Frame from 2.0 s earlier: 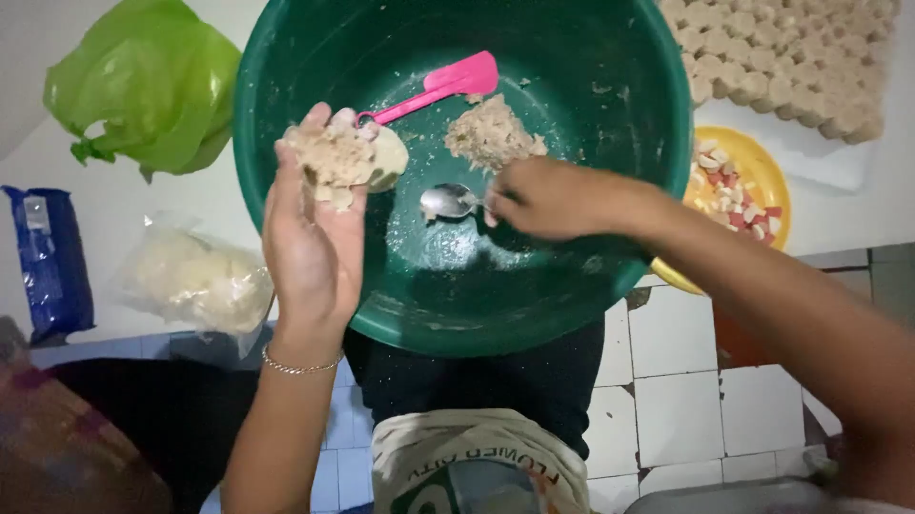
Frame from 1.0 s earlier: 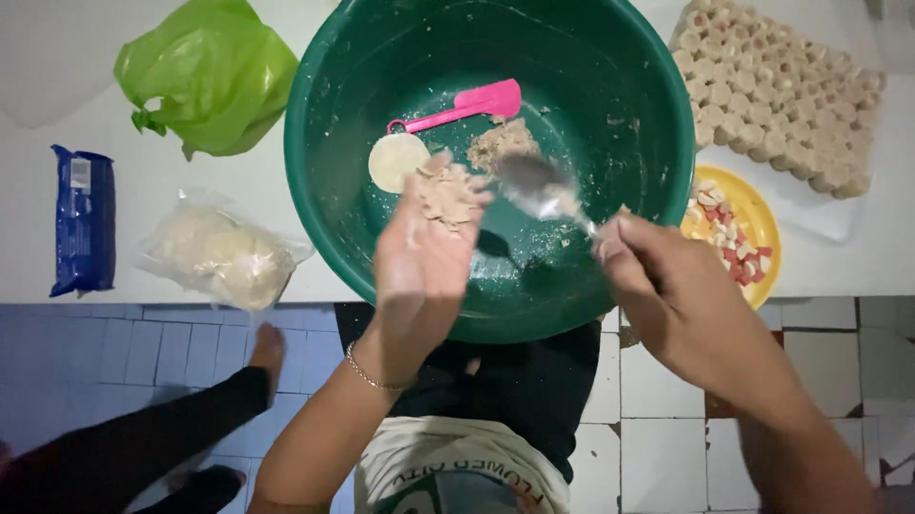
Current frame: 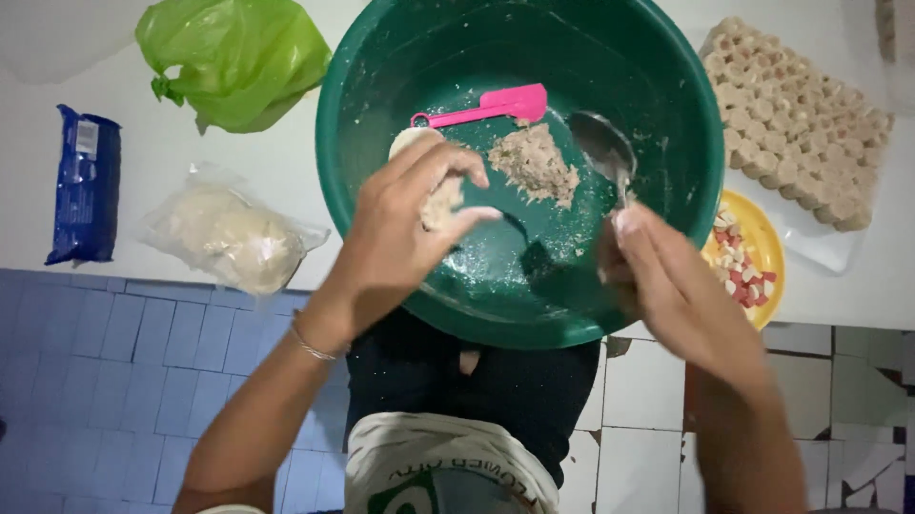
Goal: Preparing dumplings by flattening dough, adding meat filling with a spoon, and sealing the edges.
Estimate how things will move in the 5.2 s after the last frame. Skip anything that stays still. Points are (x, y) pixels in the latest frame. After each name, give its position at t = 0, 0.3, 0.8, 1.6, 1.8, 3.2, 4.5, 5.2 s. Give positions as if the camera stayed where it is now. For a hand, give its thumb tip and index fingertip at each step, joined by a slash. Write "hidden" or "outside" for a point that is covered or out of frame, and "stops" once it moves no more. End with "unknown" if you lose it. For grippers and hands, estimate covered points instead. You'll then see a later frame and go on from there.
metal spoon: (619, 174) (557, 163) (512, 173) (552, 199) (558, 205) (540, 182) (540, 218) (584, 244)
meat-filled dumpling wrapper: (440, 200) (412, 181) (435, 191) (444, 195) (460, 192) (448, 167) (435, 161) (513, 213)
left hand: (505, 215)/(485, 185) (471, 216)/(443, 168) (468, 225)/(440, 160) (491, 224)/(454, 212) (498, 225)/(497, 198) (481, 206)/(461, 182) (478, 184)/(441, 162) (561, 281)/(550, 245)
right hand: (623, 219)/(609, 274) (577, 180)/(592, 205) (545, 194)/(546, 199) (591, 231)/(593, 260) (587, 239)/(592, 270) (575, 210)/(579, 212) (564, 245)/(573, 250) (604, 258)/(620, 275)

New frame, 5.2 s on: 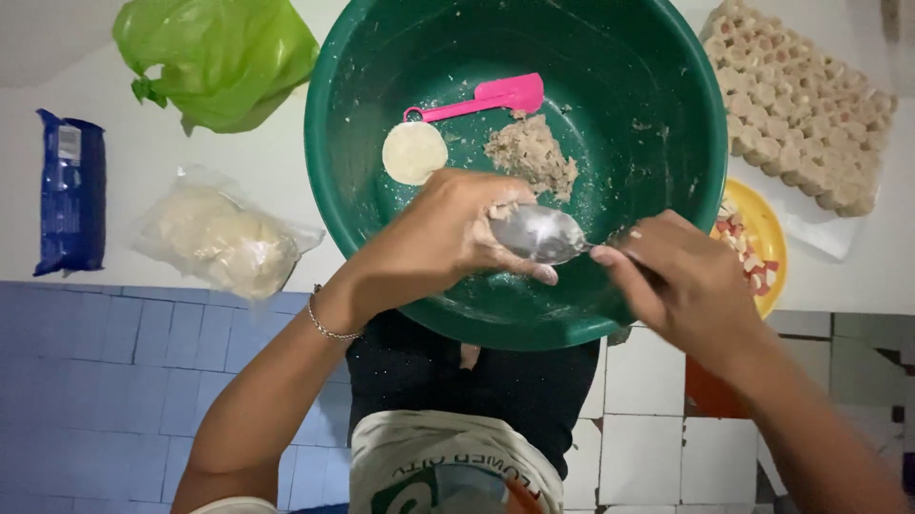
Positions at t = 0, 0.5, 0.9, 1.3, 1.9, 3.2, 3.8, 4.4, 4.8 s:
metal spoon: (578, 244) (615, 249) (623, 210) (602, 220) (566, 235) (560, 212) (587, 200) (529, 197) (547, 188)
meat-filled dumpling wrapper: (503, 217) (538, 203) (517, 198) (517, 203) (517, 216) (496, 200) (480, 176) (455, 196) (478, 177)
left hand: (554, 286)/(542, 248) (552, 252)/(568, 194) (558, 246)/(557, 175) (558, 252)/(554, 182) (566, 258)/(572, 218) (562, 249)/(555, 201) (535, 217)/(524, 174) (531, 257)/(483, 216) (463, 229)/(535, 135)
right hand: (597, 258)/(615, 275) (667, 288)/(688, 306) (657, 250)/(684, 272) (643, 257)/(667, 297) (610, 265)/(629, 300) (598, 246)/(622, 275) (620, 239)/(653, 263) (551, 212)/(570, 227) (559, 239)/(565, 181)

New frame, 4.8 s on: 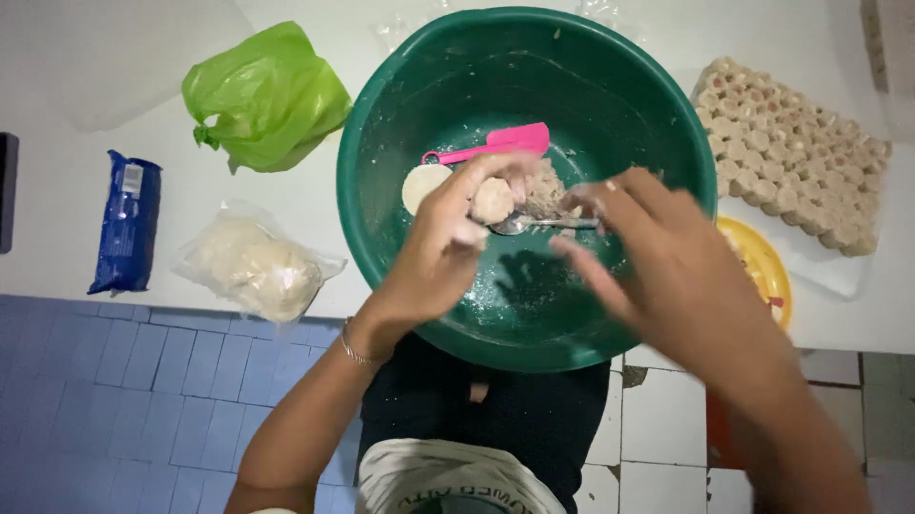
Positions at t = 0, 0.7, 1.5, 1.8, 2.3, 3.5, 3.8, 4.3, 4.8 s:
metal spoon: (543, 223) (543, 223) (543, 223) (543, 223) (543, 223) (529, 230) (537, 232) (525, 230) (520, 174)
meat-filled dumpling wrapper: (490, 200) (531, 275) (788, 201) (747, 200) (745, 197) hidden hidden hidden hidden
meat-filled dumpling wrapper: hidden hidden hidden hidden hidden hidden hidden (427, 173) (434, 131)
left hand: (476, 236)/(540, 169) (473, 220)/(593, 177) (546, 233)/(550, 225) (541, 236)/(546, 226) (543, 246)/(545, 233) (454, 180)/(453, 179) (435, 169)/(438, 158) (413, 146)/(404, 153) (438, 127)/(434, 101)
right hand: (563, 261)/(568, 211) (521, 307)/(522, 251) (777, 208)/(795, 188) (747, 210)/(756, 194) (749, 207)/(754, 191) (561, 255)/(569, 243) (555, 266)/(585, 268) (537, 236)/(555, 254) (527, 194)/(555, 207)

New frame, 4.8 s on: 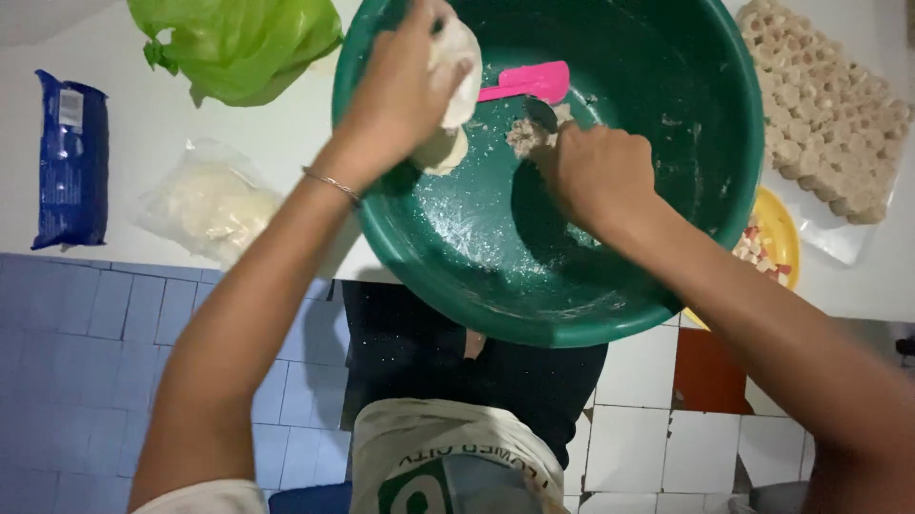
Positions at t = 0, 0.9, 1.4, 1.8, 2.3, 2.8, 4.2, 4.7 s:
metal spoon: (548, 126) (547, 181) (521, 196) (539, 143) (481, 194) (495, 228) (581, 212) (580, 170)
meat-filled dumpling wrapper: (456, 69) (457, 77) (461, 79) (462, 83) (459, 70) (457, 65) (526, 197) (447, 119)
stack of round dough wrappers: (442, 150) hidden hidden hidden (438, 192) (425, 204) (428, 196) (428, 196)
left hand: (462, 64)/(458, 29) (450, 52)/(471, 82) (446, 47)/(475, 37) (453, 52)/(455, 97) (445, 42)/(462, 76) (439, 37)/(458, 76) (510, 178)/(524, 157) (415, 107)/(441, 78)
right hand: (552, 148)/(580, 165) (572, 204)/(582, 221) (540, 216)/(541, 207) (558, 168)/(562, 169) (492, 219)/(502, 222) (523, 222)/(510, 252) (608, 252)/(600, 256) (616, 202)/(598, 172)

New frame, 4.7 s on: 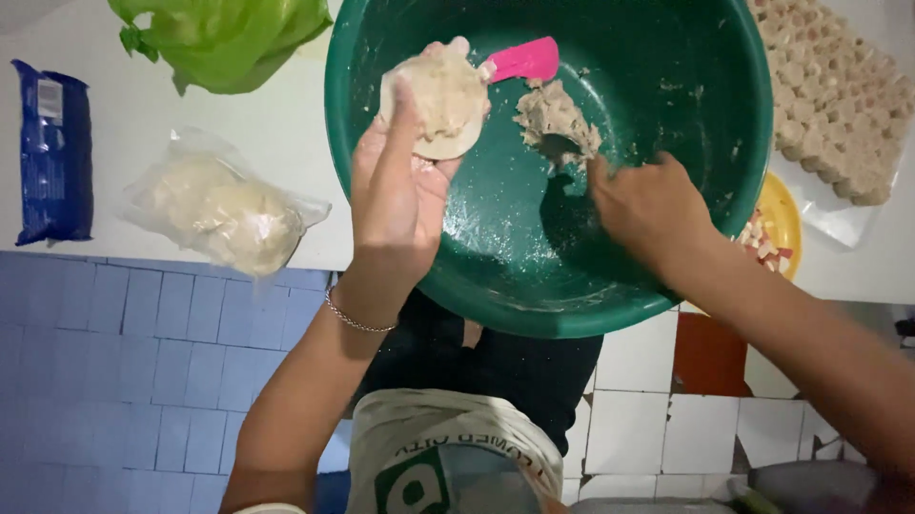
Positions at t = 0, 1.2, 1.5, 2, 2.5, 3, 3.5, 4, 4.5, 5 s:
metal spoon: (578, 154) (563, 176) (601, 154) (654, 180) (658, 183) (732, 156) (784, 192) (665, 199) (616, 221) (601, 208)
meat-filled dumpling wrapper: (437, 103) (438, 105) (452, 118) (512, 162) (523, 167) (624, 259) (574, 173) (563, 162) (539, 197) (538, 186)
left hand: (402, 91)/(431, 60) (395, 100)/(426, 61) (408, 112)/(449, 78) (507, 218)/(464, 133) (491, 140)/(526, 128) (689, 318)/(656, 191) (644, 213)/(630, 133) (589, 226)/(617, 118) (579, 248)/(598, 204) (585, 249)/(577, 194)
right hand: (615, 187)/(597, 156) (599, 208)/(603, 217) (633, 197)/(619, 213) (693, 207)/(682, 226) (686, 241)/(670, 273) (637, 255)/(642, 228) (789, 254)/(728, 307) (695, 242)/(698, 257) (664, 257)/(674, 292) (633, 236)/(645, 254)

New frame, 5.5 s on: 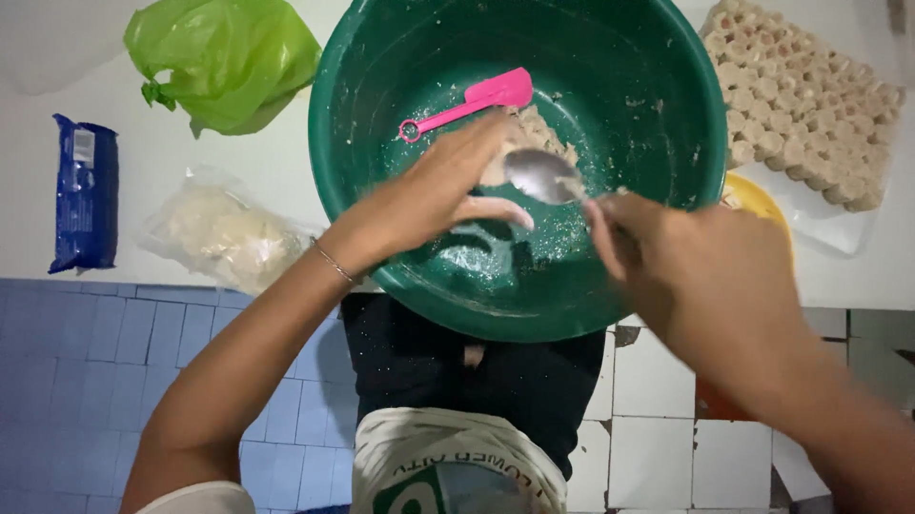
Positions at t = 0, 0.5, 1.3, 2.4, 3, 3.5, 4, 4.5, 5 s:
metal spoon: (575, 190) (561, 200) (543, 190) (522, 174) (527, 166) (534, 196) (577, 224) (606, 218) (605, 195)
meat-filled dumpling wrapper: (495, 168) (482, 182) (462, 173) (473, 194) (465, 179) (442, 142) (502, 211) (522, 188) (513, 167)
left hand: (528, 233)/(535, 148) (523, 227)/(545, 175) (487, 209)/(478, 179) (504, 229)/(470, 190) (479, 217)/(460, 196) (463, 169)/(445, 148) (564, 274)/(523, 230) (554, 235)/(547, 194) (551, 206)/(558, 159)
right hand: (600, 220)/(621, 261) (588, 226)/(616, 266) (580, 220)/(573, 196) (555, 206)/(552, 179) (561, 192)/(559, 180) (555, 210)/(554, 216) (602, 234)/(632, 270) (637, 256)/(638, 258) (634, 225)/(656, 260)

